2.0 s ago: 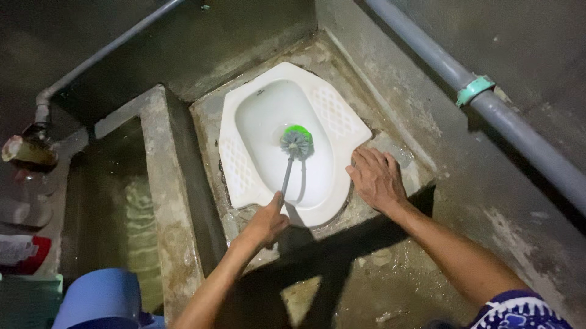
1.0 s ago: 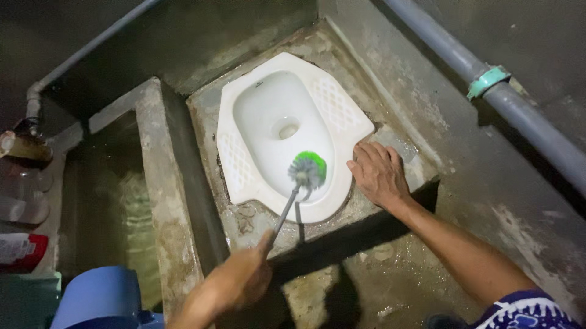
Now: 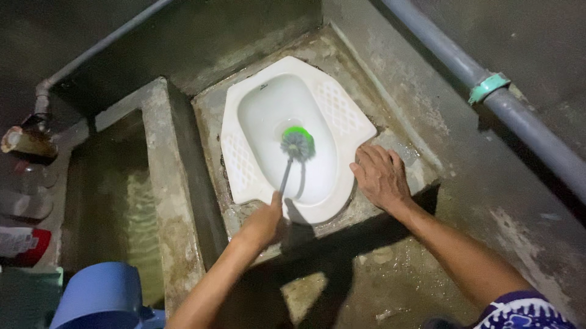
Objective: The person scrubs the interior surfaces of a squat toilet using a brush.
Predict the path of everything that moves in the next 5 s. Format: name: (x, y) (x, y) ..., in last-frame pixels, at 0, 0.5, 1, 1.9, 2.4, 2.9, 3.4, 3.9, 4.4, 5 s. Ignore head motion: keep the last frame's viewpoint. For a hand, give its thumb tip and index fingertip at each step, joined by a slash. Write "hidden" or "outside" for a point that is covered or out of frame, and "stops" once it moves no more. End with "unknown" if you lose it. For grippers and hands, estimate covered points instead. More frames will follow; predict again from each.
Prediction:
gray toilet brush with green and gray bristles: (287, 170) (291, 205) (287, 185) (288, 206) (288, 191) (281, 166) (286, 190) (291, 199) (298, 178) (301, 161)
left hand: (275, 214)/(277, 198) (249, 276)/(267, 229) (262, 235)/(271, 211) (246, 267)/(263, 236) (254, 247)/(270, 218) (275, 208)/(272, 184) (266, 237)/(267, 213) (249, 262)/(270, 221) (283, 235)/(280, 207) (291, 215)/(286, 190)

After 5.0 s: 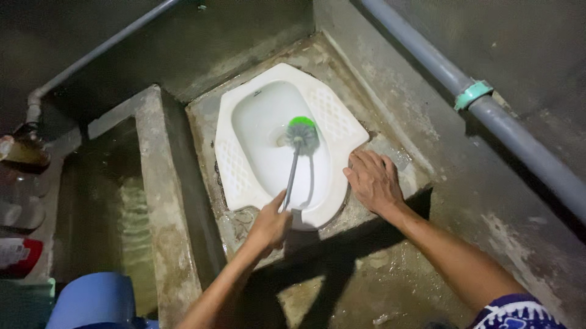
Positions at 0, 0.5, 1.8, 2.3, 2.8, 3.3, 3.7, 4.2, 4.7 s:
gray toilet brush with green and gray bristles: (294, 166) (290, 148) (289, 152) (282, 207) (286, 187) (289, 171) (276, 216) (291, 221) (303, 218)
left hand: (285, 221)/(280, 196) (292, 189)/(284, 172) (293, 193)/(284, 173) (252, 266)/(253, 238) (273, 240)/(274, 211) (287, 219)/(281, 193) (252, 265)/(253, 241) (294, 250)/(300, 253) (266, 244)/(267, 238)
right hand: (350, 169)/(353, 154) (350, 169)/(353, 156) (348, 170)/(353, 158) (348, 170)/(352, 157) (347, 171)/(352, 157) (347, 170)/(351, 157) (348, 171)/(352, 157) (321, 230)/(321, 224) (332, 270)/(329, 230)

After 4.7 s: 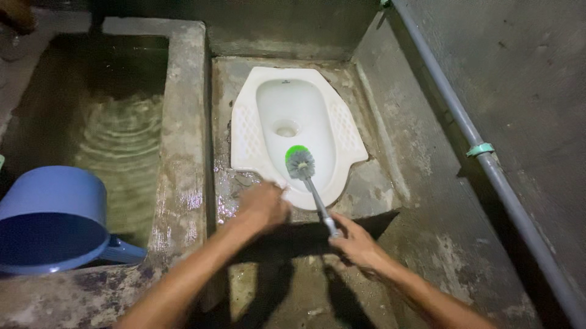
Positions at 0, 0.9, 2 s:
gray toilet brush with green and gray bristles: (316, 196) (318, 187) (307, 187)
left hand: (278, 206)/(274, 203) (231, 185)/(223, 159) (235, 188)/(224, 161)
right hand: (331, 244)/(332, 213) (353, 230)/(348, 207) (329, 231)/(323, 198)

